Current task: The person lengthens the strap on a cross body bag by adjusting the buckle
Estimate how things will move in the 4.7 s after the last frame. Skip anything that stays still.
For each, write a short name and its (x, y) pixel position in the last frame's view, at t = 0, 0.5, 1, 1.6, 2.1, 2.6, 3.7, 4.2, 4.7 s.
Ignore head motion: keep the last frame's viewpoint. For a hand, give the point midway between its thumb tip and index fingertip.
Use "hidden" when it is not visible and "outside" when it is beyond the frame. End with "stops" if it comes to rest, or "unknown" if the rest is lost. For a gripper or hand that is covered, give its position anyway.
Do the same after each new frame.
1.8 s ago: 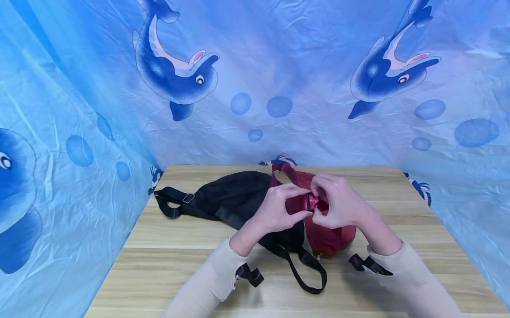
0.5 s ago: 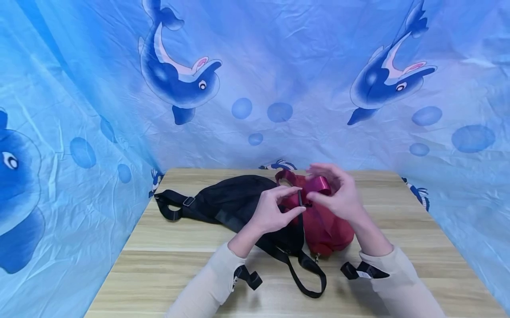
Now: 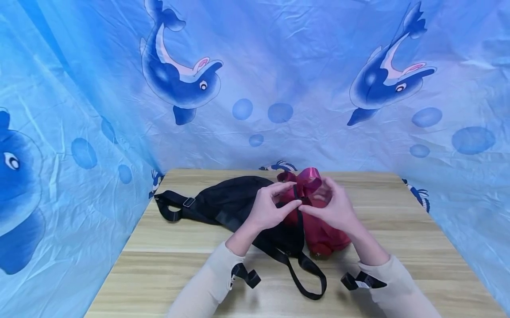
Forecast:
red cross body bag with strap: (324, 223) (323, 226) (323, 230) (327, 232) (327, 230) (328, 227) (325, 228) (324, 231) (326, 233)
left hand: (296, 194) (295, 192) (296, 192) (300, 198) (301, 204) (300, 198) (298, 192) stops
right hand: (302, 195) (301, 210) (304, 209) (305, 199) (304, 205) (306, 186) (302, 197) (305, 208) (305, 211)

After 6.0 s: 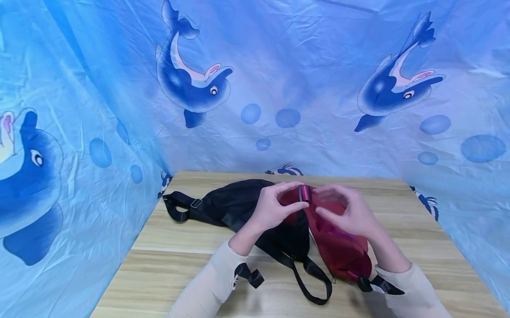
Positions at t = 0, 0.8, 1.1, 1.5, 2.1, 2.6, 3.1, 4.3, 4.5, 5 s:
right hand: (311, 206) (313, 194) (311, 188) (316, 183) (306, 193) (308, 192) (309, 208) (312, 217) (314, 202) (309, 200)

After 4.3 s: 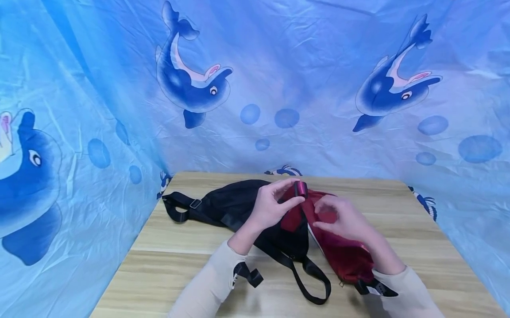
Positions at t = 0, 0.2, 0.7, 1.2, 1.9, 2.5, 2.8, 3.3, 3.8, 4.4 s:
left hand: (300, 191) (303, 195) (307, 200) (307, 196) (305, 193) (304, 194) (301, 192) (299, 190) (303, 200) (305, 198)
right hand: (311, 216) (313, 202) (308, 200) (310, 186) (307, 194) (304, 212) (306, 217) (310, 219) (305, 202) (309, 196)

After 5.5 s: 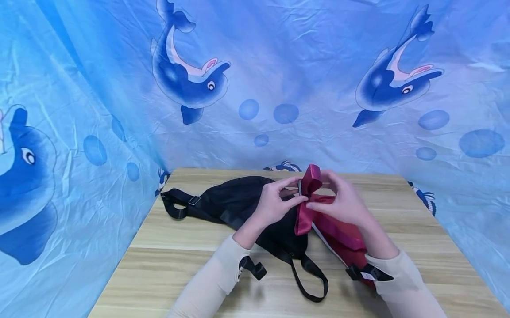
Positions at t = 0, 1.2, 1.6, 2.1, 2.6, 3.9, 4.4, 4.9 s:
right hand: (305, 191) (312, 210) (313, 215) (313, 218) (315, 204) (308, 192) (306, 184) (307, 192)

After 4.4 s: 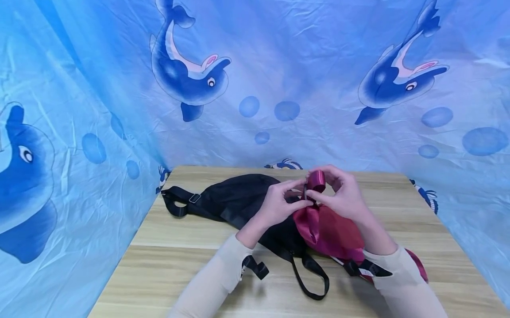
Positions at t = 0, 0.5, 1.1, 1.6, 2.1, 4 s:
left hand: (308, 193) (305, 188) (305, 186) (301, 184) (303, 189) unknown
right hand: (307, 182) (308, 191) (316, 207) (320, 210) (319, 210) unknown

